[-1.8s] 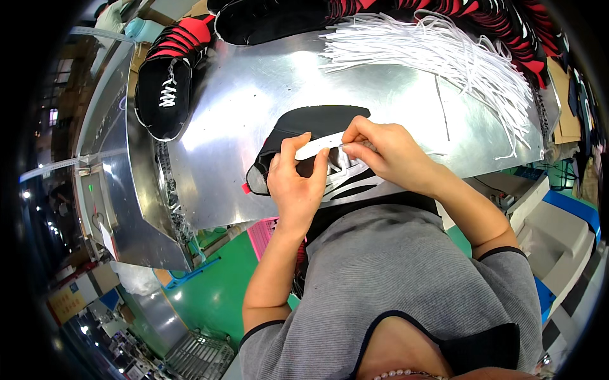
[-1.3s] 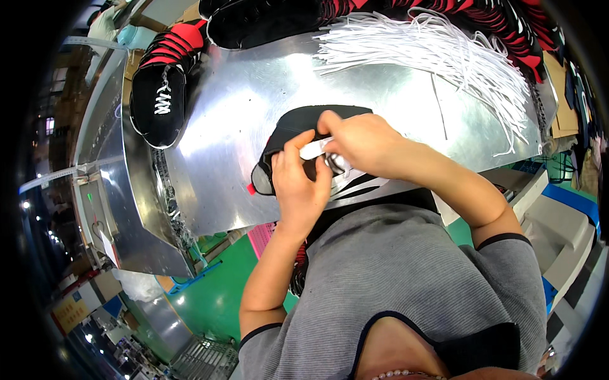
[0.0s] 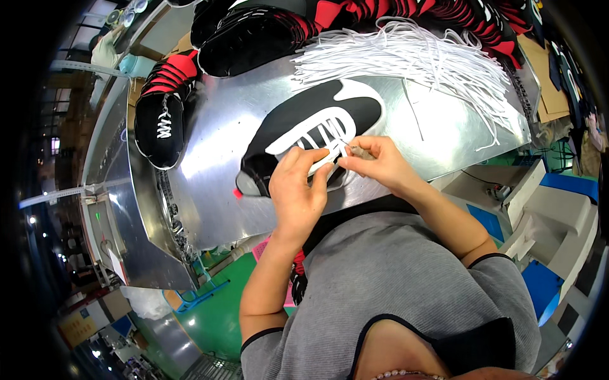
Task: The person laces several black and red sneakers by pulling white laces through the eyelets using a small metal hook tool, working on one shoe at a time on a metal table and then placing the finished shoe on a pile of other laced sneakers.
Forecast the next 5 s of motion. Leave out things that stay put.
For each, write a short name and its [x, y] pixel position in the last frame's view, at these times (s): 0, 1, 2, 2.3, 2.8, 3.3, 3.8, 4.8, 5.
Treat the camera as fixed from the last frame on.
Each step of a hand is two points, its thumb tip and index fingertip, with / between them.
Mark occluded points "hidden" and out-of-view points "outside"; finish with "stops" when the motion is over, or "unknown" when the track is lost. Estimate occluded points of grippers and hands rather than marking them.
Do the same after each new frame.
black and white sneaker upper: [312, 135] [314, 141] [305, 149] [300, 156] [312, 159] [303, 158] [303, 165] [312, 163] [315, 162]
small metal hook tool: [354, 152] [358, 142] [337, 148] [330, 149] [366, 117] [334, 167] [327, 131] [341, 150] [337, 149]
white shoelace: [328, 138] [333, 130] [330, 170] [330, 175] [336, 158] [314, 175] [330, 165] [334, 170] [334, 170]
left hand: [328, 166]/[323, 154] [333, 156]/[320, 153] [326, 177]/[325, 175] [327, 180]/[325, 177] [332, 183]/[319, 153] [291, 152]/[290, 143] [317, 157]/[294, 143] [316, 166]/[299, 141] [318, 157]/[297, 135]
right hand: [342, 165]/[341, 165] [353, 146]/[358, 139] [340, 165]/[332, 152] [327, 164]/[321, 150] [351, 124]/[347, 112] [320, 175]/[317, 167] [316, 141]/[317, 134] [332, 155]/[333, 143] [341, 154]/[342, 143]

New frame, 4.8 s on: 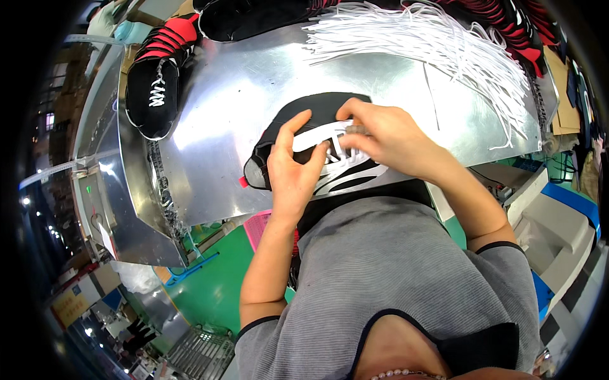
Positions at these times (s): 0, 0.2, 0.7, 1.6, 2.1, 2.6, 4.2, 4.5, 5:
black and white sneaker upper: [319, 141] [323, 139] [321, 134] [331, 129] [319, 138] [317, 137] [136, 148] [142, 108] [151, 96]
small metal hook tool: [354, 129] [349, 128] [373, 98] [385, 170] [355, 148] [363, 165] [400, 99] [429, 95] [408, 93]
white shoelace: [343, 152] [343, 152] [343, 138] [344, 136] [331, 135] [332, 131] hidden [144, 117] [149, 103]
stack of black and red sneaker uppers: [262, 16] [262, 16] [262, 16] [262, 16] [262, 16] [262, 16] [262, 16] [262, 16] outside
left hand: [324, 144]/[306, 115] [327, 134]/[305, 107] [332, 152]/[318, 118] [320, 154]/[290, 114] [326, 166]/[315, 158] [328, 164]/[317, 149] [169, 148]/[163, 144] [169, 75]/[160, 81] [281, 9]/outside
right hand: [343, 134]/[345, 120] [354, 133]/[354, 122] [353, 99]/[357, 88] [366, 177]/[357, 169] [335, 155]/[337, 155] [351, 169]/[358, 162] [391, 110]/[394, 97] [438, 111]/[425, 96] [420, 111]/[409, 100]

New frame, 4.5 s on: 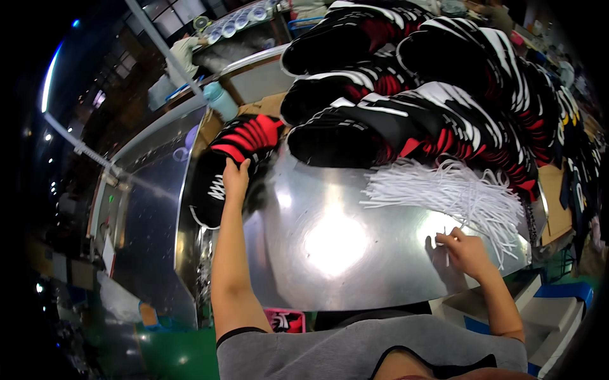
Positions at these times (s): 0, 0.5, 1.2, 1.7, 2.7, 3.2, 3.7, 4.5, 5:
black and white sneaker upper: hidden hidden hidden [299, 275] [341, 262] [346, 272] [345, 275] [340, 252] [351, 246]
small metal hook tool: [445, 237] [430, 235] [410, 291] [437, 295] [383, 257] [384, 276] [386, 278] [409, 230] [380, 272]
white shoelace: hidden [425, 247] [396, 301] [389, 338] [374, 282] [377, 297] [373, 293] [369, 282] [368, 263]
stack of black and red sneaker uppers: [352, 138] [372, 129] [333, 181] stops
left hand: [248, 163]/[237, 162] [357, 152]/[361, 119] [288, 228]/[262, 216] [293, 277]/[273, 272] [351, 252]/[364, 260] [364, 270]/[370, 268] [366, 277]/[369, 268] [352, 258]/[344, 249] [355, 268]/[354, 258]
right hand: [450, 249]/[442, 239] [437, 249]/[430, 241] [396, 301]/[392, 296] [428, 301]/[426, 297] [370, 258]/[368, 260] [371, 278]/[372, 281] [384, 280]/[383, 276] [383, 244]/[390, 225] [364, 282]/[365, 282]

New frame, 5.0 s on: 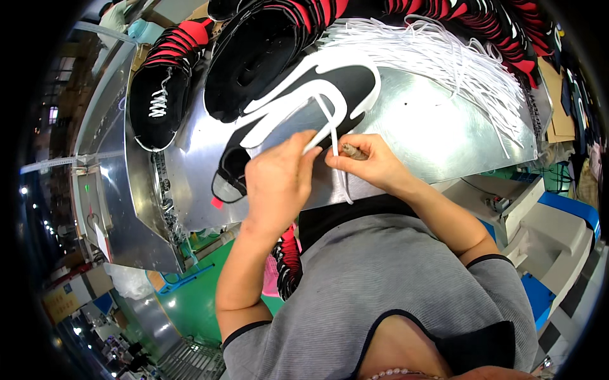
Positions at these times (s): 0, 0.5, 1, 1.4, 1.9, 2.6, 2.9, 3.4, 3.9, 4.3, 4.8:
black and white sneaker upper: [300, 119] [310, 151] [313, 149] [316, 150] [316, 147] [314, 157] [317, 152] [308, 155] [316, 152] [353, 154] [337, 144]
small metal hook tool: [352, 152] [414, 166] [364, 100] [367, 135] [351, 152] [349, 153] [412, 116] [392, 120] [394, 126] [431, 122] [406, 117]
white shoelace: [334, 142] [369, 182] [359, 139] [346, 124] [344, 123] [345, 131] [367, 200] [351, 189] [351, 183] [247, 158] [316, 151]
left hand: [312, 148]/[308, 135] [322, 168]/[314, 153] [337, 152]/[327, 147] [338, 142]/[319, 152] [336, 142]/[319, 153] [328, 167]/[332, 154] [328, 190]/[339, 173] [335, 156]/[335, 158] [332, 145]/[334, 142] [156, 180]/[156, 179] [277, 158]/[273, 158]
right hand: [331, 168]/[335, 169] [392, 177]/[388, 175] [341, 108]/[335, 105] [362, 133]/[363, 132] [354, 156]/[359, 152] [350, 162]/[357, 149] [404, 116]/[402, 110] [367, 130]/[382, 114] [370, 132]/[381, 125] [411, 131]/[416, 128] [386, 123]/[398, 114]

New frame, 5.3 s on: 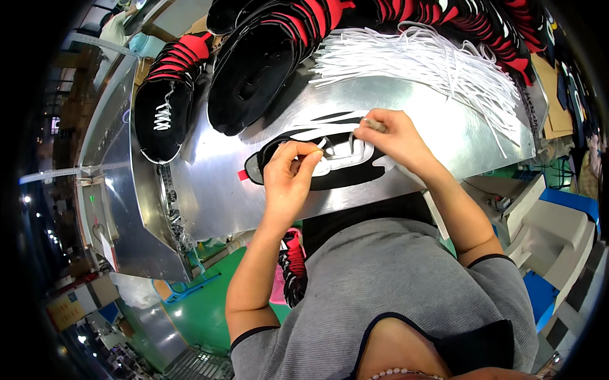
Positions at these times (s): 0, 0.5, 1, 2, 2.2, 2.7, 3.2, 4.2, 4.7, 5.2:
black and white sneaker upper: [324, 152] [315, 157] [330, 154] [323, 152] [321, 153] [324, 155] [339, 142] [336, 143] [338, 138] [329, 144]
small metal hook tool: [374, 124] [369, 116] [389, 137] [362, 142] [359, 146] hidden hidden [371, 96] [369, 162] [350, 155]
white shoelace: [335, 152] [230, 180] [371, 161] [358, 170] [356, 171] [347, 171] [359, 139] [359, 136] [357, 138] [347, 135]
left hand: [315, 154]/[313, 149] [139, 215]/[138, 213] [357, 136]/[352, 131] [334, 144]/[332, 145] [335, 146]/[332, 149] [325, 146]/[329, 156] [335, 142]/[333, 140] [346, 167]/[345, 162] [344, 161]/[335, 152] [345, 165]/[337, 159]
right hand: [354, 129]/[362, 132] [360, 119]/[363, 123] [371, 140]/[365, 135] [355, 146]/[359, 136] [359, 147]/[361, 144] [348, 138]/[344, 131] [350, 112]/[353, 102] [370, 105]/[365, 96] [371, 164]/[372, 157] [350, 158]/[355, 152]

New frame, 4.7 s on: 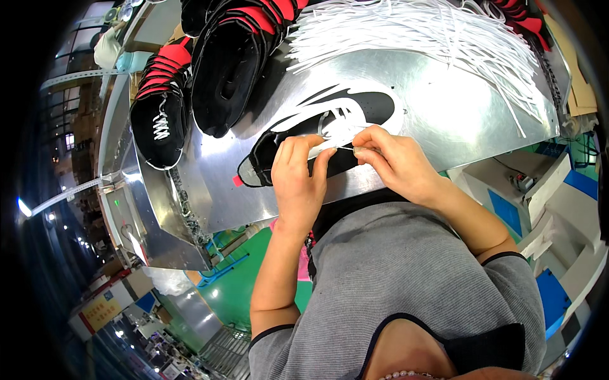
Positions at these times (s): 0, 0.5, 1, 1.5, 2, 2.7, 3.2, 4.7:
black and white sneaker upper: [319, 128] [311, 135] [312, 155] [324, 156] [308, 169] [310, 154] [324, 145] [311, 138]
small metal hook tool: [358, 149] [338, 142] [330, 151] [356, 75] [334, 129] [321, 137] [384, 134] [358, 112]
white shoelace: [343, 123] [331, 121] [334, 166] [345, 154] [338, 163] [339, 166] [353, 142] [336, 128]
left hand: [331, 151]/[318, 143] [333, 155]/[324, 149] [331, 176]/[330, 176] [336, 184]/[326, 172] [321, 153]/[305, 150] [313, 156]/[300, 137] [308, 168]/[284, 144] [341, 151]/[328, 139]
right hand: [359, 152]/[362, 144] [337, 147]/[344, 139] [337, 159]/[335, 151] [324, 112]/[315, 100] [320, 142]/[318, 130] [331, 143]/[333, 132] [363, 150]/[374, 132] [341, 118]/[342, 107]

